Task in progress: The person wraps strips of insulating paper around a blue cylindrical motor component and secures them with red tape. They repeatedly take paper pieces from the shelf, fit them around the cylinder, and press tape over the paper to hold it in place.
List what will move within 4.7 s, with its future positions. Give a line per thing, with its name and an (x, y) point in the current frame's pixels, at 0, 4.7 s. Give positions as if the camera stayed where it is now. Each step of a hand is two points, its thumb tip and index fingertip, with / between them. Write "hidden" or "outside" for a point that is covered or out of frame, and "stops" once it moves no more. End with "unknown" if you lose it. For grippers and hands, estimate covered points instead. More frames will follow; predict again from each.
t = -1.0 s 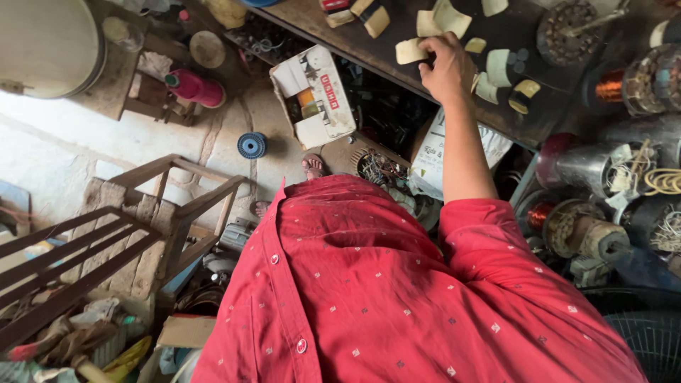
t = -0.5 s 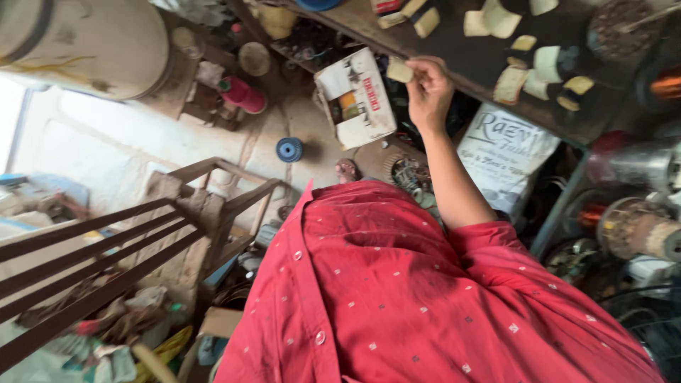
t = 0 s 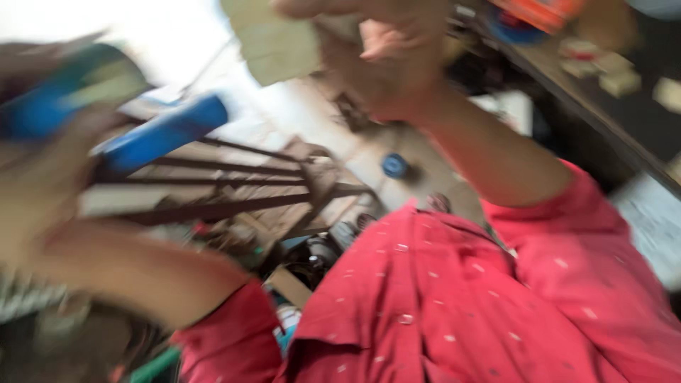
curved cream insulating paper piece: (271, 37) (43, 67)
cream paper stack with red tape: (578, 57) (433, 102)
left hand: (120, 120)/(64, 78) (99, 113)/(48, 61)
right hand: (332, 27)/(323, 11) (438, 128)/(422, 86)

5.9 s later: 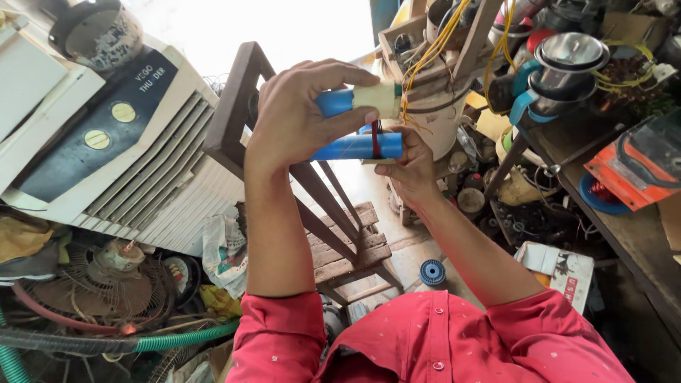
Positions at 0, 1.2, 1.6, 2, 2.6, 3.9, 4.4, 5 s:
curved cream insulating paper piece: (375, 100) (370, 99) (389, 133) (361, 125) (337, 120) (371, 102) (406, 96) (388, 112)
cream paper stack with red tape: (380, 161) (356, 157) (356, 157) (372, 201) (350, 186) (377, 167) stops
thin copper winding wire: hidden (391, 110) (395, 140) (377, 150) (348, 151) (407, 132) (421, 127) (401, 140)
left hand: (373, 118)/(368, 81) (360, 118)/(353, 82) (374, 149)/(367, 116) (364, 141)/(361, 104) (332, 140)/(337, 97) (359, 118)/(353, 74) (388, 113)/(385, 71) (372, 130)/(371, 87)
right hand: (380, 168)/(389, 131) (406, 103)/(389, 108) (423, 133)/(428, 142) (378, 188)/(375, 180) (365, 211)/(366, 181) (384, 259)/(399, 261) (402, 219)/(406, 222) (431, 108)/(429, 117)

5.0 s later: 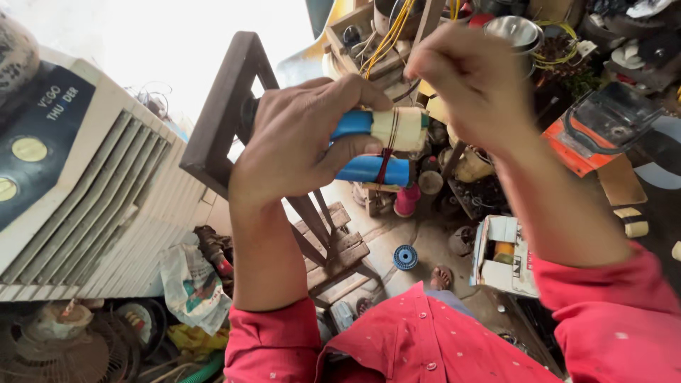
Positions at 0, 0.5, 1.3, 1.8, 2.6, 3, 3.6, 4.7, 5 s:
curved cream insulating paper piece: (397, 129) (406, 126) (410, 122) (414, 132) (400, 123) (379, 134) (383, 116) (405, 121) (398, 108)
thin copper winding wire: (389, 146) (411, 139) (412, 137) (419, 148) (386, 149) (366, 156) (364, 144) (387, 149) (389, 140)
left hand: (382, 149)/(375, 103) (387, 148)/(381, 96) (391, 141)/(384, 93) (393, 150)/(392, 99) (384, 148)/(385, 92) (358, 154)/(355, 106) (371, 139)/(366, 92) (382, 144)/(386, 93) (381, 135)/(382, 80)
right hand: (417, 111)/(413, 119) (394, 146)/(399, 127) (440, 112)/(436, 127) (413, 116)/(423, 111) (412, 119)/(415, 110) (392, 126)/(395, 121) (375, 188)/(373, 186) (427, 107)/(420, 115) (422, 211)/(403, 185)

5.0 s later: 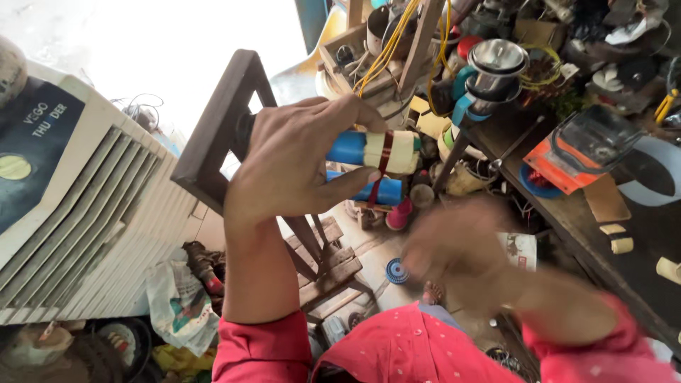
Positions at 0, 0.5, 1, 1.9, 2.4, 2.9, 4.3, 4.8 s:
curved cream insulating paper piece: (390, 151) (391, 155) (392, 157) (379, 167) (384, 173) (388, 159) (386, 152) (375, 150)
left hand: (374, 176)/(374, 125) (366, 179)/(372, 125) (365, 180)/(386, 108) (353, 195)/(366, 129) (357, 192)/(368, 142) (363, 175)/(372, 128) (360, 177)/(371, 122) (354, 174)/(360, 120)
right hand: (414, 242)/(395, 217) (411, 168)/(408, 156) (417, 135)/(420, 133) (403, 161)/(402, 147) (378, 201)/(390, 171) (377, 207)/(377, 210) (368, 256)/(372, 255) (392, 270)/(370, 261)

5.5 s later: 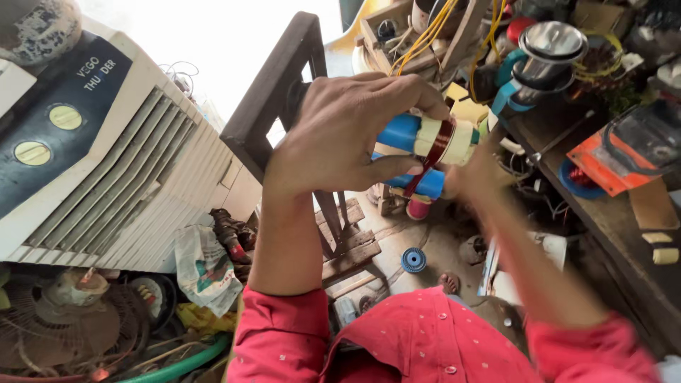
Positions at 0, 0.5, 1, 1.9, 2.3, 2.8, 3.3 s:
curved cream insulating paper piece: (444, 140) (446, 132) (445, 121) (442, 117) (440, 130) (446, 131) (439, 136)
thin copper winding wire: (430, 161) (427, 152) (430, 143) (411, 146) (408, 157) (421, 153) (423, 155)
left hand: (413, 169)/(434, 102) (411, 163)/(436, 93) (407, 138)/(430, 84) (418, 145)/(435, 89) (411, 153)/(435, 100) (411, 157)/(436, 100) (403, 160)/(424, 107)
right hand: (426, 158)/(446, 124) (424, 180)/(420, 165) (397, 205)/(400, 194) (398, 211)/(395, 216) (402, 185)/(403, 181) (395, 230)/(398, 231) (415, 266)/(429, 270)

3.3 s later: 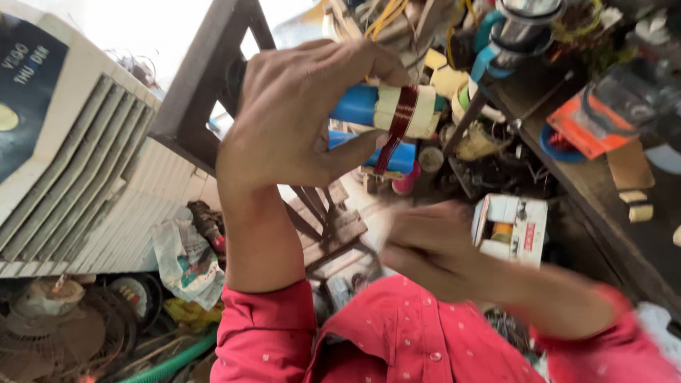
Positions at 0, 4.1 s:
curved cream insulating paper piece: (405, 111) (436, 47)
thin copper winding wire: (397, 131) (376, 90)
left hand: (370, 140)/(386, 79) (438, 69)/(438, 21)
right hand: (395, 247)/(409, 249) (437, 123)/(424, 117)

